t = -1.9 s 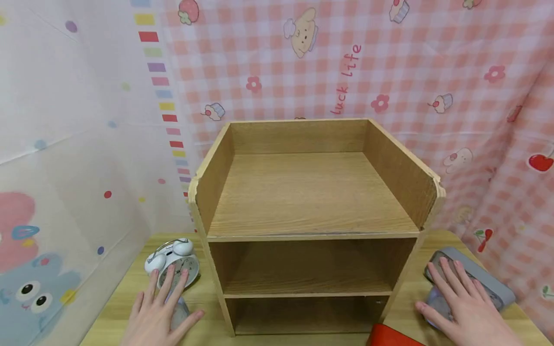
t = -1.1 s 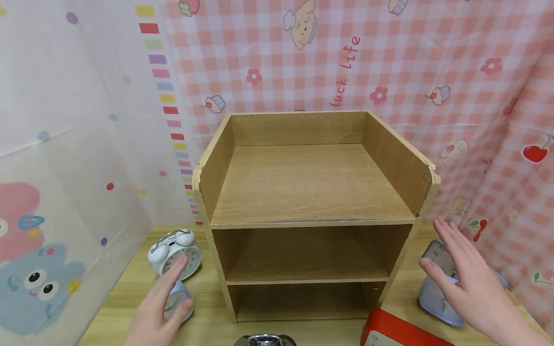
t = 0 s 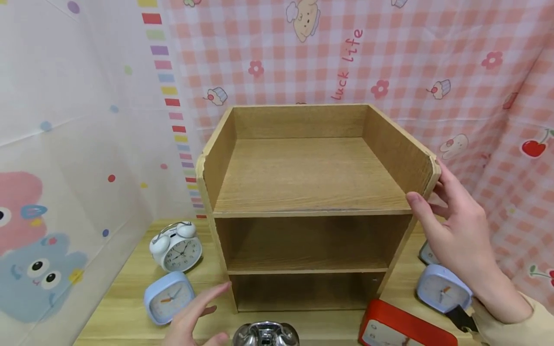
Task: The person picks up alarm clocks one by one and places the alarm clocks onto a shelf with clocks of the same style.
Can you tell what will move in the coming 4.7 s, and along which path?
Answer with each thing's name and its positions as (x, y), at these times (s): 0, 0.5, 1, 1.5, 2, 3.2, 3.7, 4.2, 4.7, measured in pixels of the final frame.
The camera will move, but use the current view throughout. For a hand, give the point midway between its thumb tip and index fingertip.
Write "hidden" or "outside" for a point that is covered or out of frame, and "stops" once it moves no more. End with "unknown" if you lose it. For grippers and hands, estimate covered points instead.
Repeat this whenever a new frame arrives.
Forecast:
silver twin-bell alarm clock: (266, 337) (266, 337) (266, 337) (266, 337) (266, 336) (266, 328) (264, 311) (259, 273) (254, 217)
left hand: (232, 302) (250, 315) (259, 319) (263, 326) (265, 330) (265, 319) (257, 306) (252, 268) (247, 215)
right hand: (410, 175) (404, 176) (403, 180) stops

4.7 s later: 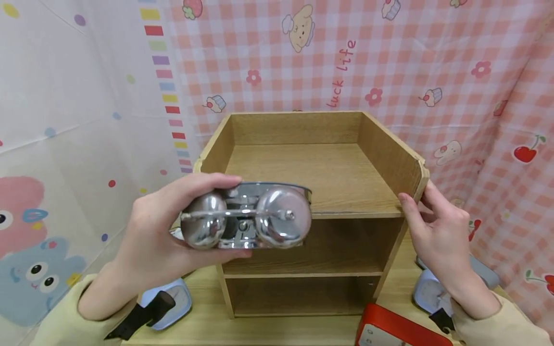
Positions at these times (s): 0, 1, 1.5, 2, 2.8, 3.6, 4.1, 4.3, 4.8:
silver twin-bell alarm clock: (248, 217) (255, 166) (249, 166) (248, 164) (248, 159) stops
left hand: (242, 215) (249, 156) (247, 154) (243, 147) (237, 133) (238, 134) (239, 132) (237, 126) (210, 119)

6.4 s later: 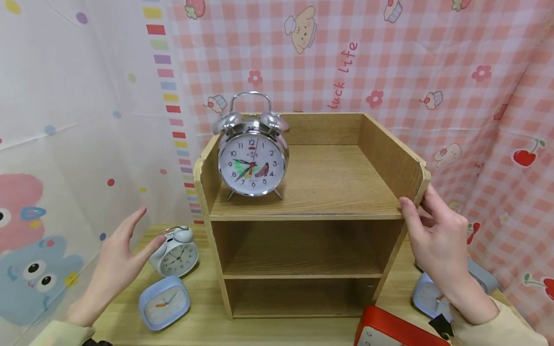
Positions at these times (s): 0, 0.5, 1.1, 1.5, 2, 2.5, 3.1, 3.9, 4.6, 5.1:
white twin-bell alarm clock: (176, 253) (176, 253) (176, 253) (175, 252) (176, 252) (175, 252) (176, 252) (177, 252) (175, 251) (165, 238)
left hand: (160, 218) (155, 234) (167, 234) (172, 236) (174, 237) (174, 237) (174, 238) (175, 241) (174, 240) (165, 226)

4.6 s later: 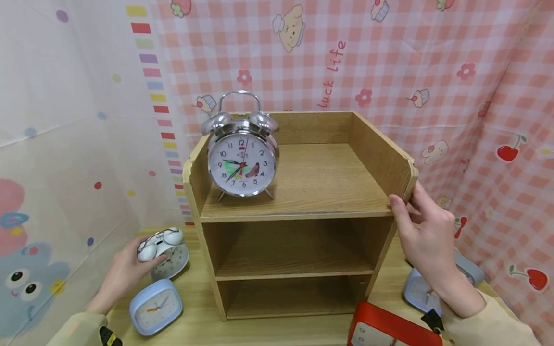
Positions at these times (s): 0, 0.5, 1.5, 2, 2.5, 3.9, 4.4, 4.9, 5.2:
white twin-bell alarm clock: (165, 255) (156, 241) (124, 251) (111, 256) (172, 243) (342, 171) (348, 165) stops
left hand: (165, 243) (155, 229) (111, 243) (89, 246) (151, 232) (331, 157) (341, 149) (344, 144) (341, 139)

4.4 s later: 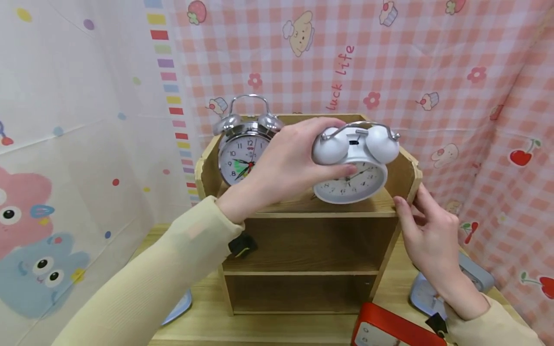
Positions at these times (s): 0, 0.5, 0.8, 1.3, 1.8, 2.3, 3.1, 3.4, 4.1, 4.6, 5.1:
left hand: (345, 150) (349, 146) (346, 141) (345, 136) (347, 132) (347, 129) (332, 116) (293, 137) (187, 186) (171, 210) (169, 244)

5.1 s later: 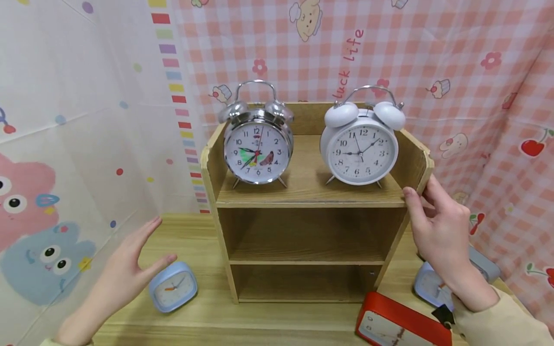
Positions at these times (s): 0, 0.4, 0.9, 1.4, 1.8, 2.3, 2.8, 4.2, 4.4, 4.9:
light blue square alarm clock: (173, 286) (173, 286) (173, 286) (175, 286) (175, 287) (173, 279) (187, 280) (268, 241) stops
left hand: (174, 234) (179, 256) (181, 265) (182, 268) (182, 270) (181, 264) (194, 272) (275, 239) (276, 236) (274, 232)

